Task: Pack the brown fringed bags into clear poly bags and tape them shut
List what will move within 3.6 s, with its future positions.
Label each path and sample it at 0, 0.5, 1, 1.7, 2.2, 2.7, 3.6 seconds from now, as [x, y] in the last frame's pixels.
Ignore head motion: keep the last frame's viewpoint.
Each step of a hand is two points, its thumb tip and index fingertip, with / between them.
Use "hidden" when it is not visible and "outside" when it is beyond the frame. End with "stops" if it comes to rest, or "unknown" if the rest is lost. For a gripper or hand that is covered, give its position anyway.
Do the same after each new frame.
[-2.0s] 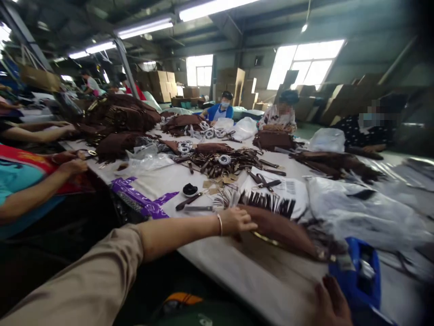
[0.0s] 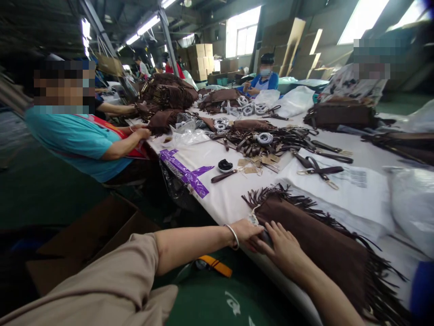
brown fringed bag: [315, 247] [317, 237] [309, 236] [316, 248] [305, 239] [306, 243] [296, 239]
left hand: [269, 229]/[265, 242] [250, 208]/[261, 225] [260, 196]/[263, 193] [289, 248]/[298, 225] [325, 281]/[346, 290] [316, 281]/[337, 291] [264, 184]/[261, 193]
right hand: [267, 242]/[267, 225] [279, 234]/[272, 218] [277, 247]/[263, 225] [287, 274]/[282, 254] outside/[347, 318] outside/[370, 260] [370, 266]/[357, 263]

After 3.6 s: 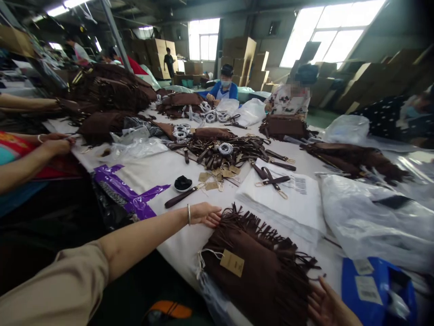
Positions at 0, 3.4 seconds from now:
brown fringed bag: [256, 270] [248, 258]
left hand: [223, 209]/[221, 218] [283, 172]/[278, 168]
right hand: [317, 283]/[307, 279] [249, 273]/[252, 252]

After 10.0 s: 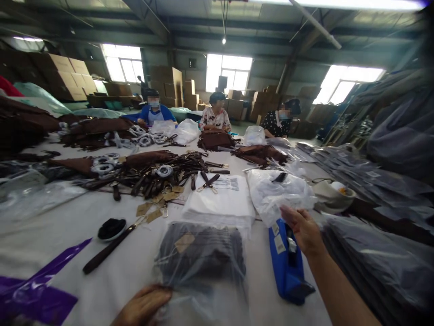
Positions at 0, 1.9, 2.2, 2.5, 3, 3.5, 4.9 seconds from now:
brown fringed bag: [200, 256] hidden [202, 267] [202, 271] [202, 271] [202, 271] [204, 281]
clear poly bag: hidden [208, 282] [209, 274] [212, 279] [208, 272] [207, 280] [206, 291]

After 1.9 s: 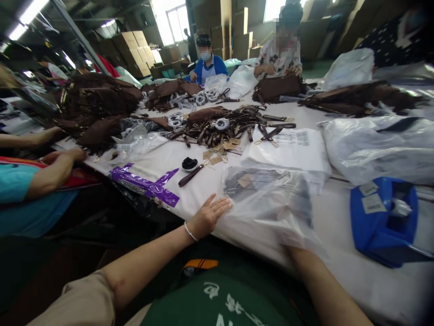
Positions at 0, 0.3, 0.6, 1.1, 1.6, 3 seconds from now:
brown fringed bag: hidden [267, 193] [268, 194] [268, 194] [268, 194] [268, 204]
left hand: [219, 215]/[234, 207] [211, 223]/[234, 216] [211, 221]/[234, 220] [211, 231]/[224, 214] [215, 197]/[217, 205] [259, 209]/[255, 208]

